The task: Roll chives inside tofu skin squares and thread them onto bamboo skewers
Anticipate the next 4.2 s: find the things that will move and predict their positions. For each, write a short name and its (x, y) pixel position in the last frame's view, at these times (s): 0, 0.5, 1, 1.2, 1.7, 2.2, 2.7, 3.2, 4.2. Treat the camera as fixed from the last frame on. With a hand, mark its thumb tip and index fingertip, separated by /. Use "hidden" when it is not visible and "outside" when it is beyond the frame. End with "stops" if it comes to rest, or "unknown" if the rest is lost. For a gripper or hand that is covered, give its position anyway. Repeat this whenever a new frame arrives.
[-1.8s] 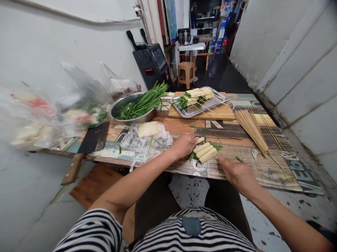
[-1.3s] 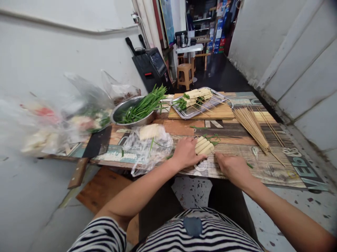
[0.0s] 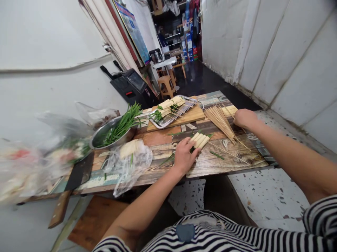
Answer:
bamboo skewer: hidden (239, 127) (225, 133) (221, 160) (218, 160) (216, 159) (213, 157) (211, 155) (208, 151)
right hand: (233, 116)/(239, 119) (231, 119)/(241, 123) (241, 147)/(233, 139) (249, 182)/(236, 168) (249, 186)/(234, 170) (249, 185)/(232, 169) (243, 180)/(227, 166) (239, 176)/(223, 163) (230, 166)/(218, 159)

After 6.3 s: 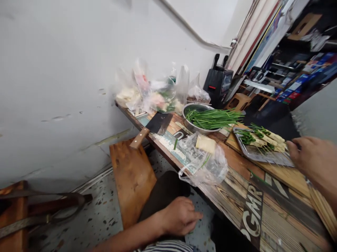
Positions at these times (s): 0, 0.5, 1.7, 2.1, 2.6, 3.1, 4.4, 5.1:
clear plastic bag of tofu skins: (205, 160) (202, 154) (212, 155) (214, 158) (214, 161) (203, 149) (204, 160) (204, 160)
stack of tofu skin squares: (206, 144) (206, 144) (210, 142) (252, 138) (242, 190) (243, 192) (247, 192) (247, 192)
left hand: (196, 222)/(200, 221) (196, 215)/(203, 211) (204, 174)/(204, 170) (205, 174)/(209, 169) (214, 182)/(216, 170) (200, 159)/(209, 160) (182, 160)/(188, 139) (202, 120)/(206, 118)
right hand: (283, 142)/(290, 147) (212, 160)/(217, 162) (212, 139)/(216, 144) (261, 137)/(257, 143) (249, 214)/(246, 200) (243, 203)/(240, 181) (209, 114)/(208, 116) (216, 108)/(220, 111)

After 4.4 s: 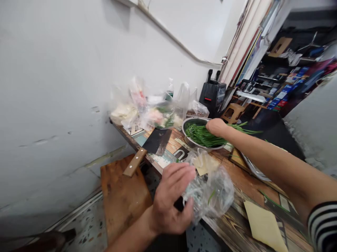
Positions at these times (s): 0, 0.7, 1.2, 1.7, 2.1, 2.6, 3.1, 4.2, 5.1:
small bunch of chives: (224, 131) (226, 131) (220, 132) (219, 131) (218, 132) (223, 136) (231, 154) outside outside
left hand: (188, 198)/(197, 174) (206, 141)/(209, 138) (215, 123)/(214, 124) (206, 126)/(205, 124) (215, 122)/(217, 126) (232, 126)/(237, 132) (244, 145)/(250, 148) outside outside
right hand: (210, 130)/(210, 132) (219, 125)/(223, 128) (212, 127)/(219, 129) (209, 123)/(220, 125) (210, 127)/(221, 129) (226, 119)/(239, 123) (247, 144)/(247, 145) outside/(285, 244) outside

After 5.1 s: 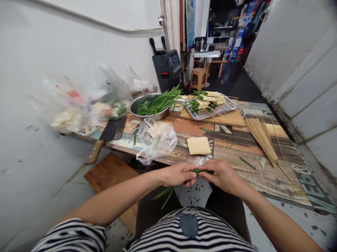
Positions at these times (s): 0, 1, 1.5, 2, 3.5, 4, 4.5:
stack of tofu skin squares: (199, 146) (197, 135) (200, 136) stops
small bunch of chives: (182, 179) (155, 165) (155, 168) (173, 166) (226, 164) stops
single tofu skin square: hidden (196, 133) (209, 123) (222, 161) (233, 157) stops
left hand: (204, 177)/(196, 181) (168, 159)/(169, 163) (166, 161)/(168, 164) (186, 160)/(182, 165) (225, 162)/(228, 163) (226, 161)/(230, 162) (223, 169)/(228, 163)
right hand: (200, 174)/(194, 174) (198, 140)/(200, 141) (214, 123)/(213, 126) (227, 178)/(221, 170) (234, 170)/(230, 165) (239, 172)/(232, 164) (234, 173)/(231, 172)

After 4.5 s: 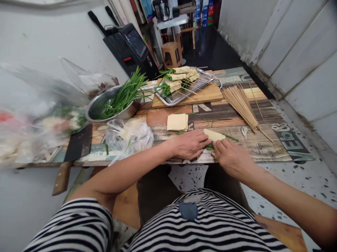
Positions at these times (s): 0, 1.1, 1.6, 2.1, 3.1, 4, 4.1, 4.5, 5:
left hand: (206, 152)/(211, 143) (215, 151)/(209, 147) (213, 148)/(210, 146) (216, 146)/(213, 147) (214, 145)/(209, 147) (209, 144)/(211, 139) (209, 145)/(211, 140) (209, 145)/(210, 142) (212, 142)/(208, 147)
right hand: (218, 152)/(216, 151) (216, 145)/(216, 149) (217, 143)/(218, 147) (218, 148)/(215, 148) (214, 145)/(217, 148) (215, 141)/(217, 146) (215, 141)/(217, 145) (216, 141)/(218, 145) (214, 143)/(214, 144)

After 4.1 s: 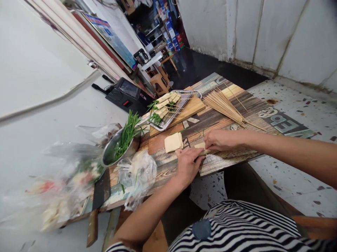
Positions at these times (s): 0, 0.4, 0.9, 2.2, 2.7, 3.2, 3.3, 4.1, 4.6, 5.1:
single tofu skin square: (201, 148) (200, 148) (201, 147) (203, 148) (201, 148) (202, 147) (202, 147) (203, 145) (202, 142) (207, 143)
left hand: (205, 156)/(205, 150) (203, 156)/(204, 152) (204, 153)/(204, 157) (202, 153)/(201, 157) (204, 155)/(203, 154) (205, 153)/(202, 155) (205, 151)/(202, 156) (204, 148)/(204, 151) (206, 149)/(206, 149) (205, 149)/(206, 148)
right hand: (208, 150)/(213, 153) (209, 149)/(214, 153) (209, 151)/(210, 152) (207, 152)/(209, 152) (207, 152)/(212, 153) (205, 150)/(212, 154) (206, 151)/(211, 151) (207, 147)/(206, 146) (206, 147)/(209, 148) (231, 109)/(233, 107)

